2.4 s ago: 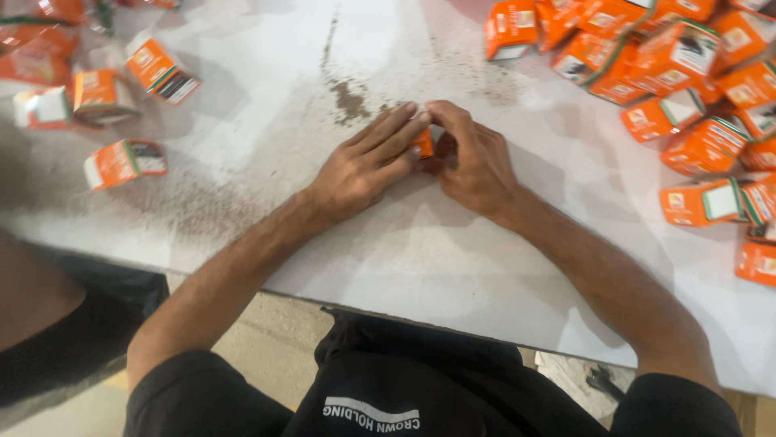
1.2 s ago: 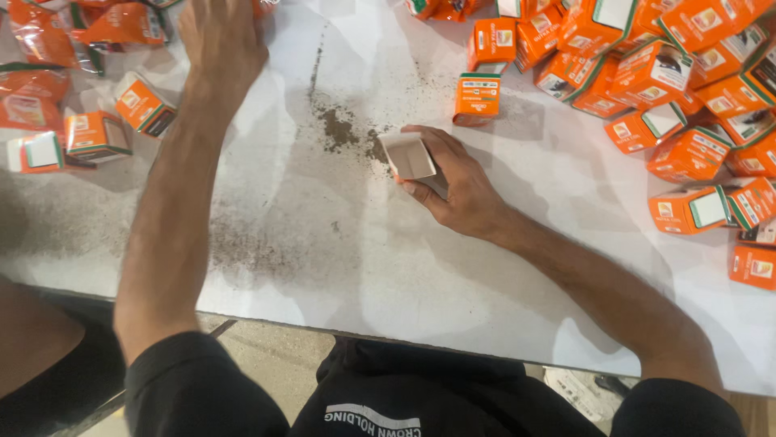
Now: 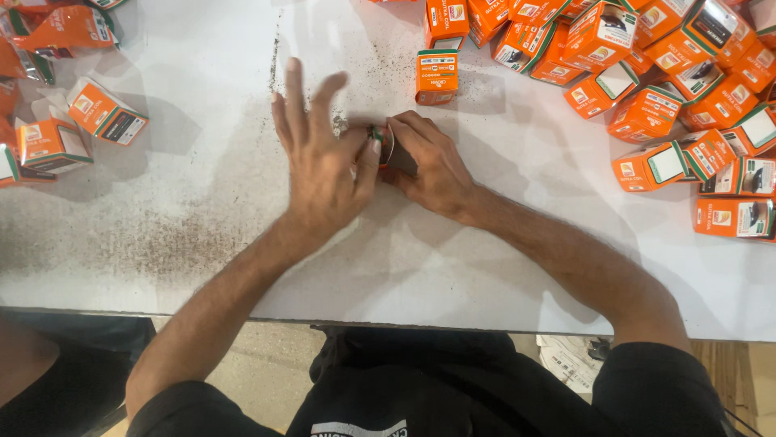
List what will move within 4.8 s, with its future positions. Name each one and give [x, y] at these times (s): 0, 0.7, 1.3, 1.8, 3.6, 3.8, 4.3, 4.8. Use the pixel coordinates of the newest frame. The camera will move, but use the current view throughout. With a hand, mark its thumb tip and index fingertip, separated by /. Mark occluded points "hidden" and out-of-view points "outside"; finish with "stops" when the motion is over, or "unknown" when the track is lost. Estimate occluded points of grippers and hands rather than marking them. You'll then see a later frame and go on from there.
small orange carton: [383, 148] [364, 140] [373, 149] [377, 149] [430, 63] stops
orange plastic pouch: [376, 138] [358, 144] hidden hidden hidden hidden hidden hidden
left hand: [365, 145]/[360, 151] [368, 166]/[366, 133] [360, 158]/[379, 132] [375, 166]/[369, 157] unknown
right hand: [382, 178]/[379, 123] [393, 166]/[373, 127] [386, 173]/[386, 141] [386, 171]/[399, 141] [368, 168]/[374, 118] [371, 172]/[376, 124] [379, 173]/[379, 120] [374, 165]/[363, 135]

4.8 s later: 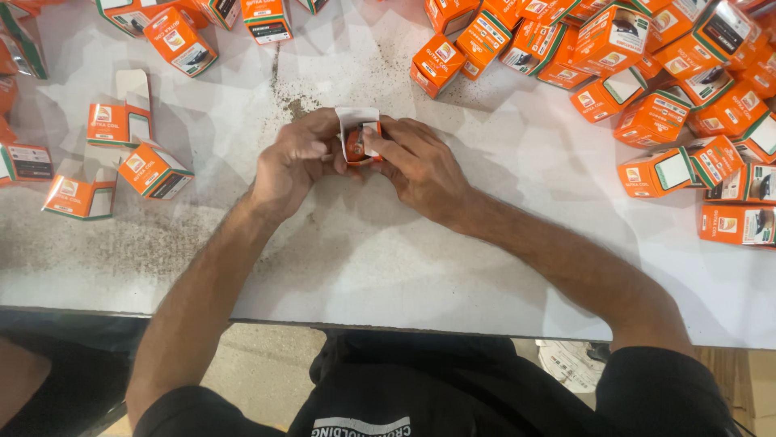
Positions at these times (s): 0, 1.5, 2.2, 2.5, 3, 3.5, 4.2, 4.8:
small orange carton: [360, 140] [372, 148] [376, 152] [369, 152] [372, 155] [432, 66] stops
small orange carton: hidden hidden hidden hidden hidden outside [398, 147] [404, 146]
orange plastic pouch: hidden hidden hidden hidden hidden hidden [382, 39] [407, 154]
left hand: [341, 141]/[359, 131] [370, 159]/[355, 159] [372, 173]/[361, 170] [359, 165]/[356, 159] [354, 184]/[371, 166] [336, 8]/outside [372, 46]/outside [389, 165]/[397, 139]
right hand: [377, 165]/[367, 135] [376, 172]/[374, 119] [380, 172]/[369, 116] [376, 174]/[362, 121] [381, 175]/[365, 109] [395, 113]/[432, 42] [399, 175]/[408, 122] [405, 174]/[407, 130]

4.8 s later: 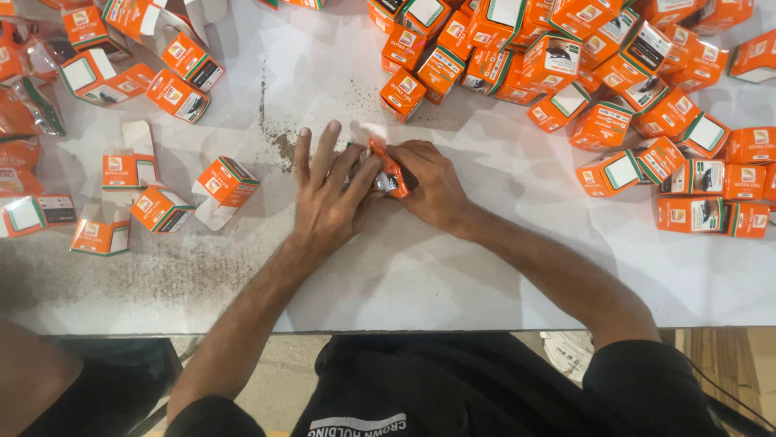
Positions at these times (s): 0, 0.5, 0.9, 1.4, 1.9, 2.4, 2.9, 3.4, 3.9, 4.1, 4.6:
small orange carton: [226, 186] [226, 186] [226, 186] [226, 186] [226, 186] [226, 186] [320, 190] [331, 165] [374, 177] [360, 176] [352, 170]
orange plastic pouch: [386, 172] [367, 167] [375, 163] [372, 166] hidden hidden hidden hidden hidden hidden hidden
orange plastic pouch: hidden hidden hidden hidden hidden hidden hidden [110, 95] [361, 179] [358, 184] [353, 165]
left hand: [371, 183]/[375, 160] [370, 179]/[365, 146] [373, 151]/[354, 140] [365, 155]/[366, 151] [381, 191]/[376, 168] [378, 197]/[378, 177] [280, 188]/[288, 162] [108, 111]/[84, 75] [352, 195]/[335, 199] [359, 195]/[343, 177] [350, 170]/[338, 157]
right hand: [387, 189]/[385, 150] [384, 186]/[384, 142] [383, 185]/[391, 135] [385, 182]/[382, 164] [393, 184]/[396, 149] [394, 183]/[391, 145] [324, 203]/[315, 136] [353, 189]/[349, 141] [377, 195]/[369, 158] [372, 192]/[368, 153] [369, 195]/[367, 149]

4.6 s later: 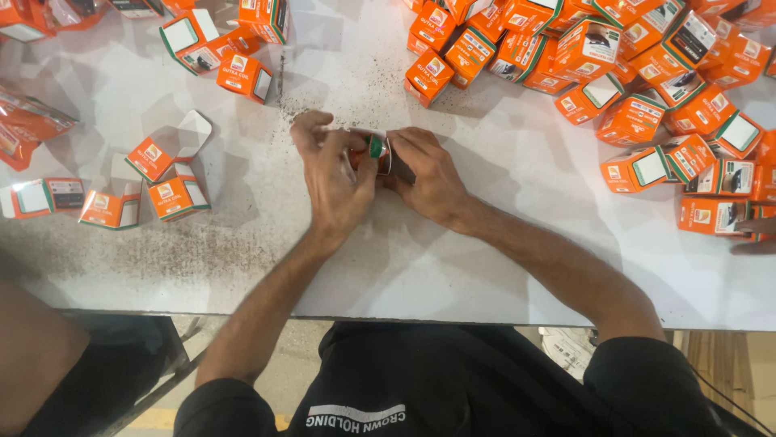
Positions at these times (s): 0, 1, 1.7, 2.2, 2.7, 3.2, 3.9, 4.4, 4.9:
small orange carton: hidden hidden hidden [266, 78] [343, 166] [375, 171] [358, 164] stops
left hand: [367, 154]/[356, 140] [366, 178]/[375, 149] [351, 166]/[354, 147] [278, 111]/[257, 81] [125, 28]/[122, 20] [352, 196]/[340, 193] [351, 183]/[345, 160] [348, 158]/[331, 139] [344, 158]/[343, 154]
right hand: [384, 182]/[386, 134] [387, 178]/[392, 152] [395, 163]/[389, 133] [349, 140]/[335, 113] [353, 189]/[346, 141] [375, 192]/[365, 153] [371, 195]/[364, 147] [368, 188]/[371, 138] [369, 186]/[360, 160]

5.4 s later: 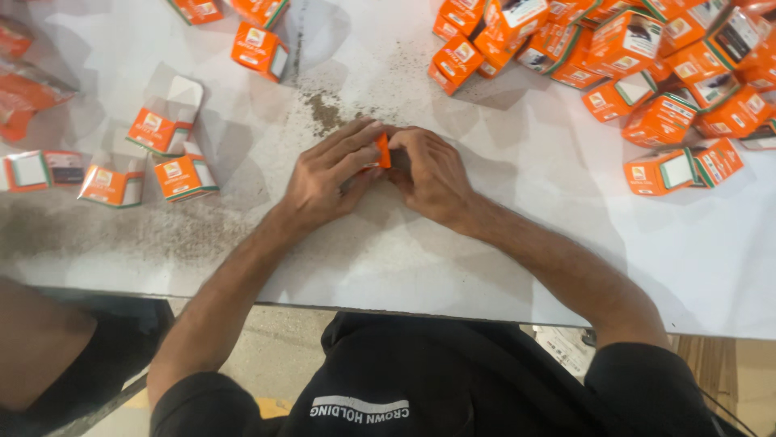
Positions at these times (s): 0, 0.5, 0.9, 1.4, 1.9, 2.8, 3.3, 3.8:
small orange carton: [186, 176] [186, 176] [231, 168] [348, 149] [389, 165] [364, 157] [368, 158] [375, 168]
orange plastic pouch: [27, 97] [27, 97] [27, 97] [64, 80] [366, 172] [359, 158] hidden hidden
left hand: [375, 169]/[373, 151] [359, 185]/[359, 160] [266, 174]/[222, 153] [75, 99]/[54, 67] [361, 194]/[364, 179] [360, 170]/[363, 148] [356, 155]/[358, 143] [364, 184]/[371, 157]
right hand: [391, 172]/[395, 143] [390, 166]/[393, 130] [344, 187]/[350, 133] [363, 180]/[362, 132] [388, 190]/[389, 148] [382, 184]/[372, 148] [380, 181]/[383, 161] [389, 180]/[396, 153]

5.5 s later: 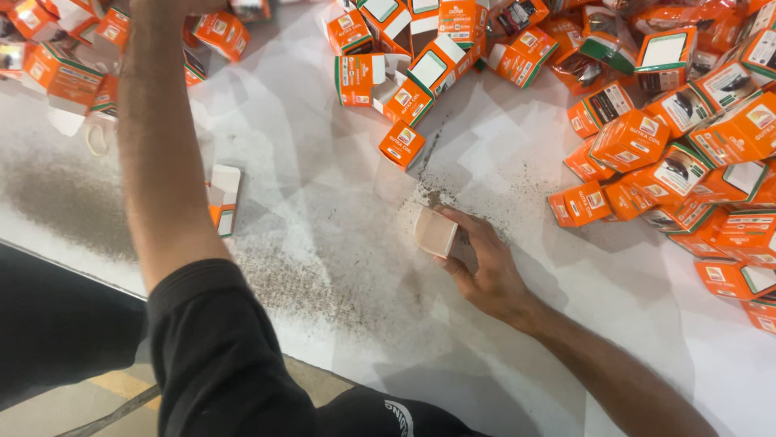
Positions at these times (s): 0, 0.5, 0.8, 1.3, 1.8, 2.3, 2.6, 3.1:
small orange carton: [436, 233] [454, 232] [494, 271] [489, 273] [484, 280] [482, 266] [480, 271] [487, 278]
orange plastic pouch: hidden hidden [464, 292] [479, 276] [475, 279] [475, 260] [469, 269] hidden
right hand: [439, 258]/[449, 211] [453, 260]/[477, 217] [480, 288]/[495, 262] [480, 293]/[498, 270] [477, 296]/[505, 268] [476, 292]/[513, 258] [485, 290]/[485, 258] [484, 293]/[495, 283]

